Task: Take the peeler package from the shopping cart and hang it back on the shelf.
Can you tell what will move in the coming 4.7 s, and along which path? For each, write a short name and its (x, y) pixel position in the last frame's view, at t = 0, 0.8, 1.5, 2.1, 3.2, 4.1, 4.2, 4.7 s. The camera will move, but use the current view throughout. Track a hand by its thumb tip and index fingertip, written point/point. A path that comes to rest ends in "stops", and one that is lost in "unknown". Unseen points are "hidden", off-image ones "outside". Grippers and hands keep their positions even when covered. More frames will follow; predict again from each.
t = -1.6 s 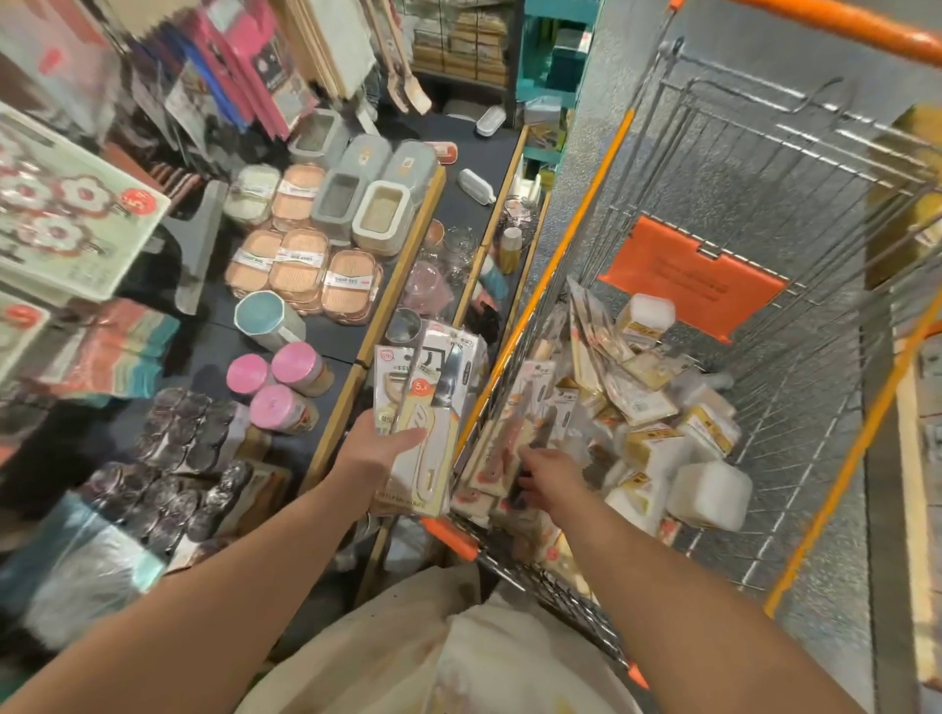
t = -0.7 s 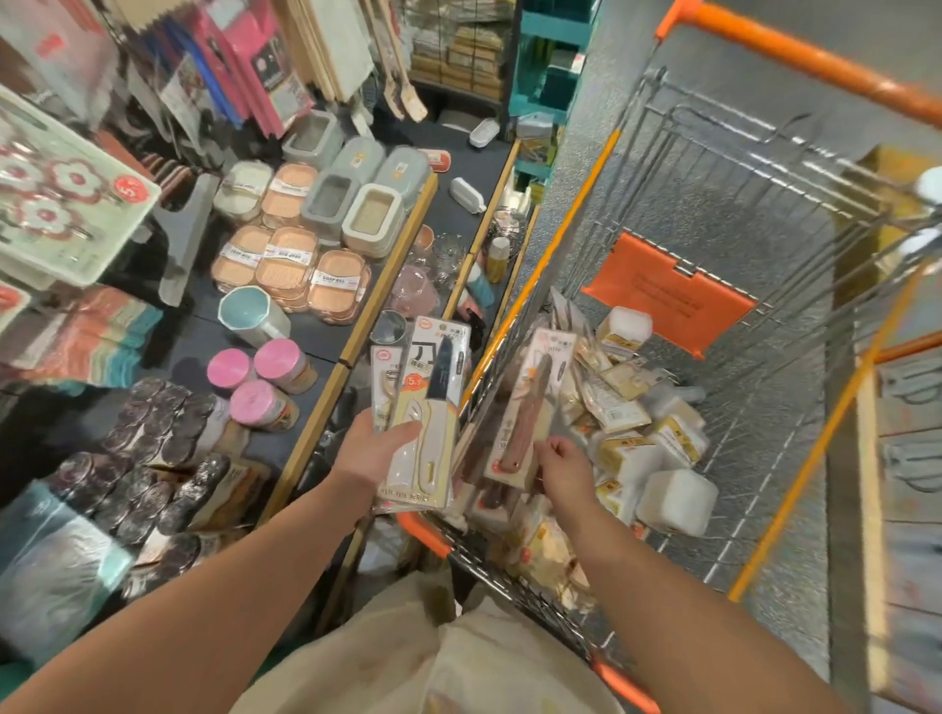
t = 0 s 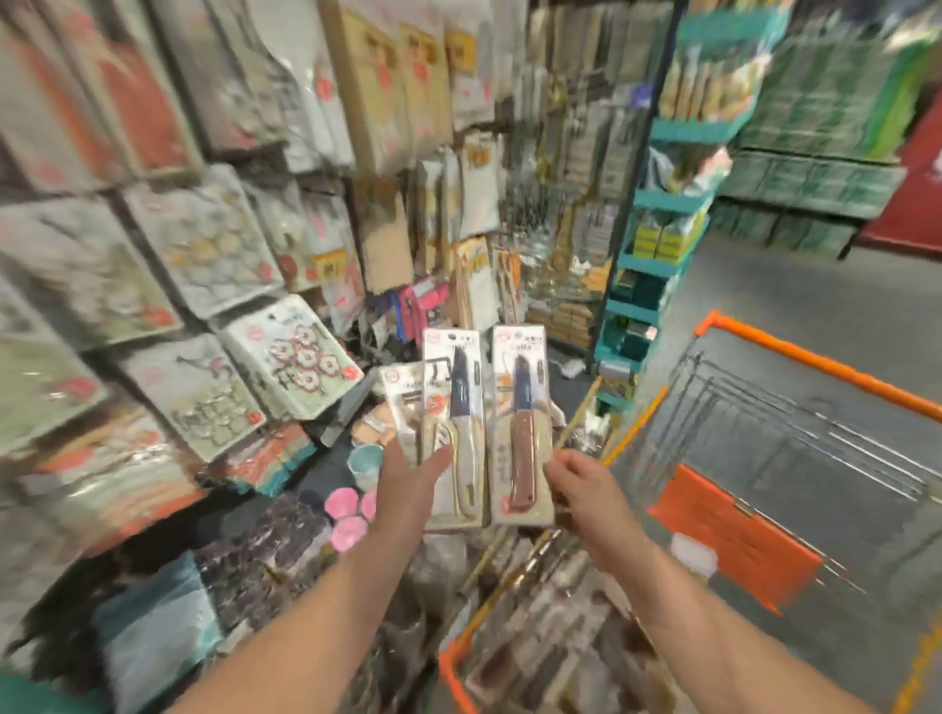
beige peeler package: (402, 412) outside outside outside outside outside outside outside
cream-handled knife package with sheath: (453, 427) outside outside outside outside outside outside outside
brown-handled knife package: (521, 424) (146, 146) outside outside outside stops
left hand: (448, 440)/(403, 424) (102, 185)/(44, 188) outside outside outside outside outside (14, 125)/outside
right hand: (542, 468)/(545, 482) (253, 225)/(243, 242) (189, 71)/(173, 93) (138, 76)/(124, 98) (160, 69)/(192, 65) (118, 92)/(147, 97) (77, 138)/(83, 159) (76, 174)/(60, 184)

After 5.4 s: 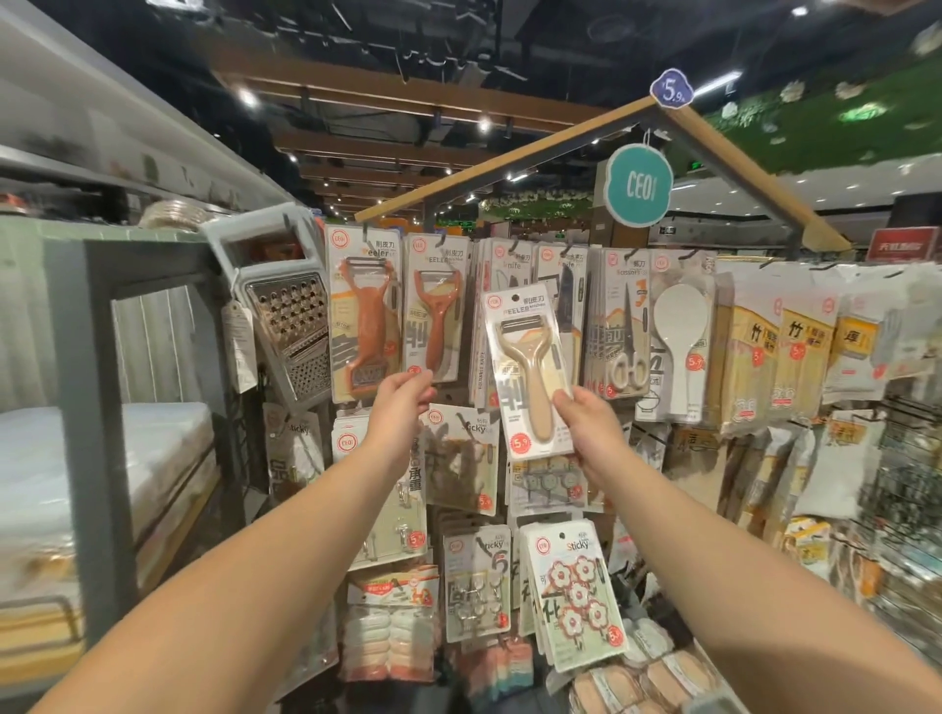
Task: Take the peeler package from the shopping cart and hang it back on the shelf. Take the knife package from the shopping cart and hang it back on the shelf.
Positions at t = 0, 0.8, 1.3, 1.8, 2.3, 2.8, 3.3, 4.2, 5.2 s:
beige peeler package: (530, 369) (455, 304) (431, 291) stops
left hand: (427, 370)/(419, 371) (396, 359)/(393, 361) (428, 410)/(428, 412) outside outside outside outside outside outside
right hand: (551, 393)/(537, 396) (487, 329)/(481, 341) (510, 399)/(501, 415) outside outside outside outside outside outside

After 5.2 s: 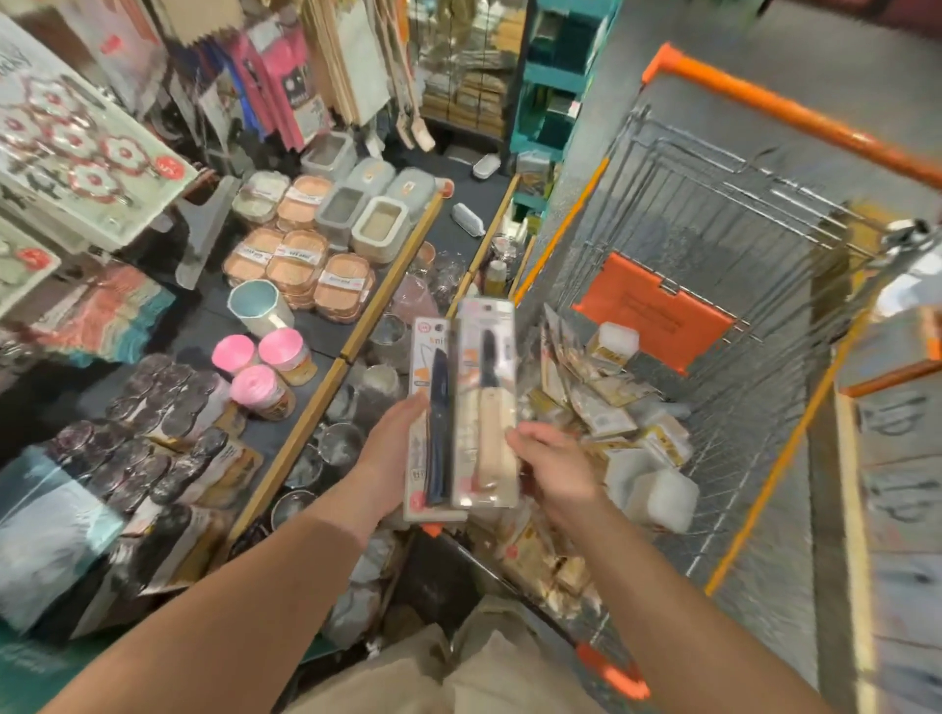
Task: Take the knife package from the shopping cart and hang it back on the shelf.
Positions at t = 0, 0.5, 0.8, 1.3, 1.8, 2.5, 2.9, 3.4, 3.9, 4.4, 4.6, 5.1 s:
navy-handled knife package: (433, 420) (414, 357) (413, 376) (409, 376) (316, 205) hidden hidden hidden hidden hidden hidden hidden
beige-handled knife package: (486, 402) (390, 407) (391, 425) (389, 428) (254, 301) hidden hidden hidden hidden hidden hidden hidden
brown-handled knife package: hidden (466, 449) (462, 456) (513, 438) (419, 268) outside hidden hidden hidden hidden hidden hidden
left hand: (432, 394)/(442, 402) (398, 409)/(403, 396) (402, 426)/(402, 418) (402, 429)/(404, 424) (343, 289)/(325, 272) outside unknown
right hand: (504, 437)/(501, 438) (502, 433)/(495, 447) (460, 451)/(464, 460) (522, 457)/(516, 461) (467, 295)/(449, 303) outside unknown

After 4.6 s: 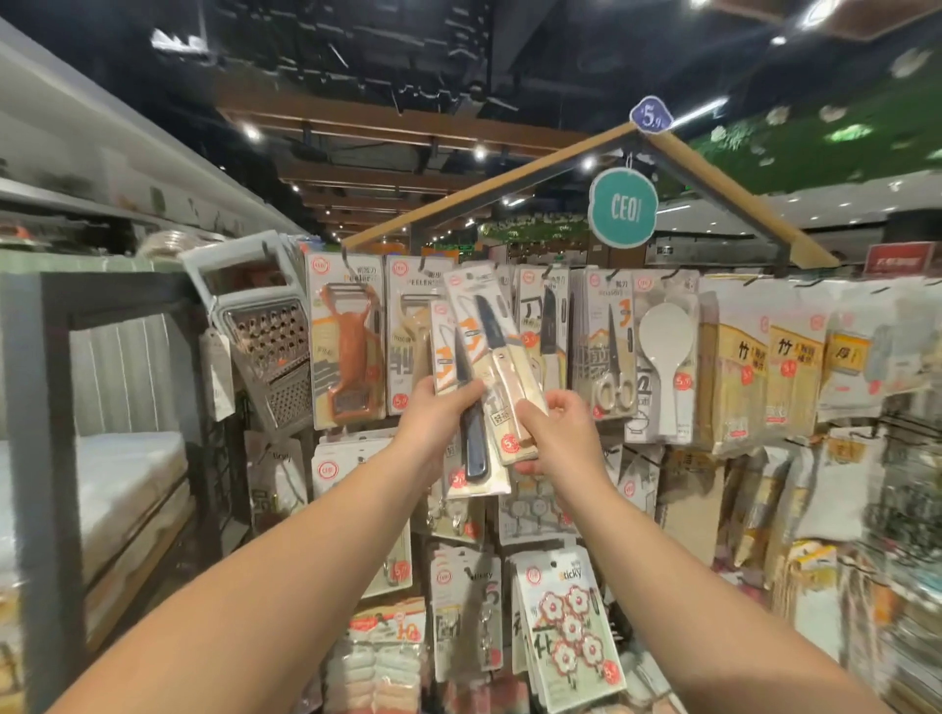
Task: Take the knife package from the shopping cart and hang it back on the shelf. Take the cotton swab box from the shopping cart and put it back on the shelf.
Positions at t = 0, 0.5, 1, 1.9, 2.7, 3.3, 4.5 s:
navy-handled knife package: (465, 420) (429, 396) (448, 398) (513, 346) (497, 351) stops
beige-handled knife package: (497, 364) (499, 334) (469, 325) (469, 325) hidden hidden hidden
left hand: (482, 383)/(473, 380) (426, 375)/(425, 371) (446, 386)/(450, 382) (482, 357)/(477, 356) (469, 386)/(460, 384) (680, 686)/(678, 675) outside
right hand: (521, 400)/(535, 396) (532, 378)/(543, 380) (516, 404)/(522, 416) (518, 386)/(514, 377) (496, 383)/(518, 402) outside outside

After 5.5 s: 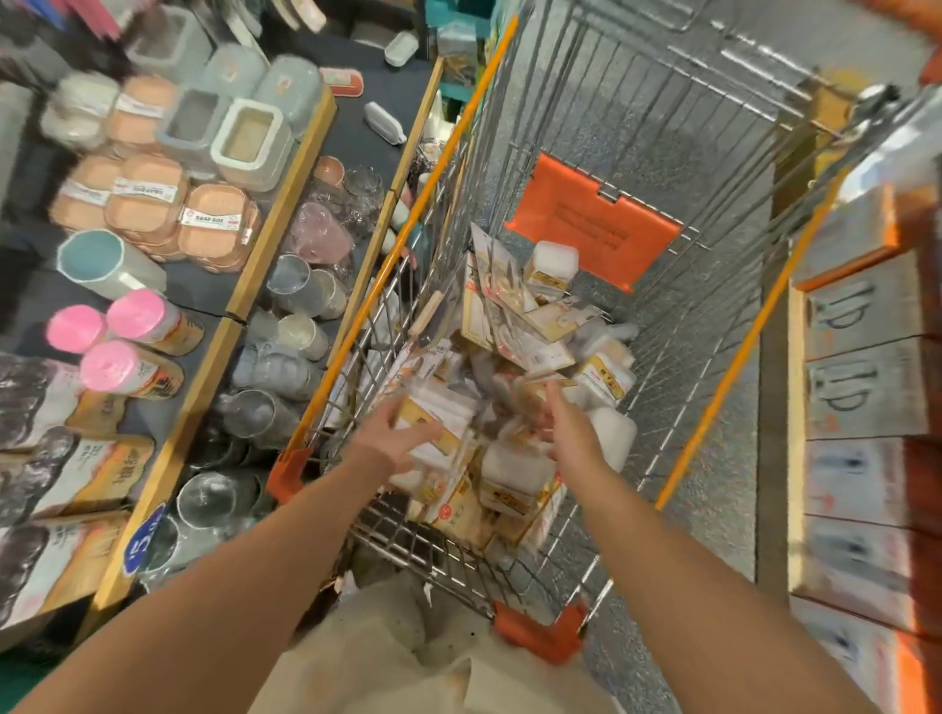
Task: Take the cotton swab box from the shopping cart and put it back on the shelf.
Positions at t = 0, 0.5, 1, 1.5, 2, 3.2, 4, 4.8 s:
cotton swab box with yellow label: (437, 423) (415, 439) (406, 430) (255, 531) hidden hidden hidden hidden
cotton swab box with yellow label: (515, 476) (500, 482) (499, 475) (431, 437) hidden hidden hidden hidden
left hand: (444, 430)/(408, 395) (417, 429)/(387, 411) (405, 414)/(381, 399) (308, 514)/(289, 432) unknown
right hand: (545, 381)/(529, 415) (483, 490)/(518, 451) (499, 455)/(517, 434) (424, 358)/(425, 355) unknown

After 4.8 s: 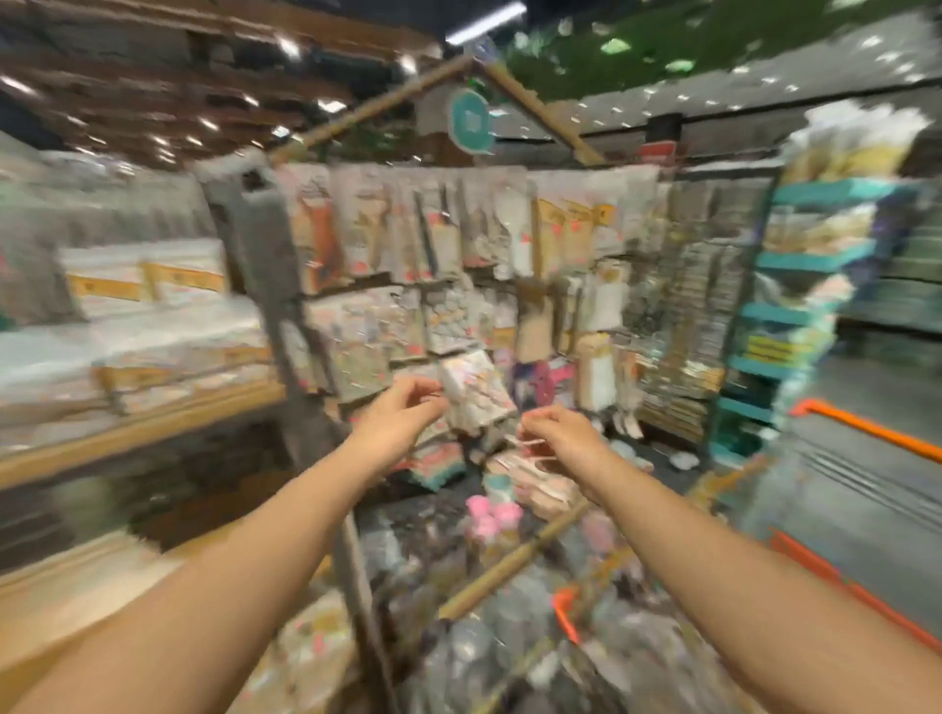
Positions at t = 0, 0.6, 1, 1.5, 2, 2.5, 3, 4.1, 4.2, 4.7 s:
cotton swab box with yellow label: outside outside outside outside (735, 672) (690, 669) (695, 664) (580, 561) (504, 561) outside
cotton swab box with yellow label: outside outside outside outside outside outside outside (635, 540) (568, 529) (112, 413)
left hand: (441, 407)/(443, 393) (738, 630)/(735, 628) (732, 674)/(727, 681) (726, 665)/(721, 679) (734, 664)/(726, 665) (689, 670)/(669, 664) (688, 656)/(686, 653) (570, 528)/(550, 510) (492, 555)/(478, 507) outside
right hand: (520, 425)/(520, 427) (820, 678)/(825, 687) (777, 681)/(830, 708) outside/(799, 712) (771, 657)/(737, 691) (807, 704)/outside (777, 712)/outside (629, 556)/(621, 532) (572, 543)/(558, 520) (52, 391)/(109, 383)

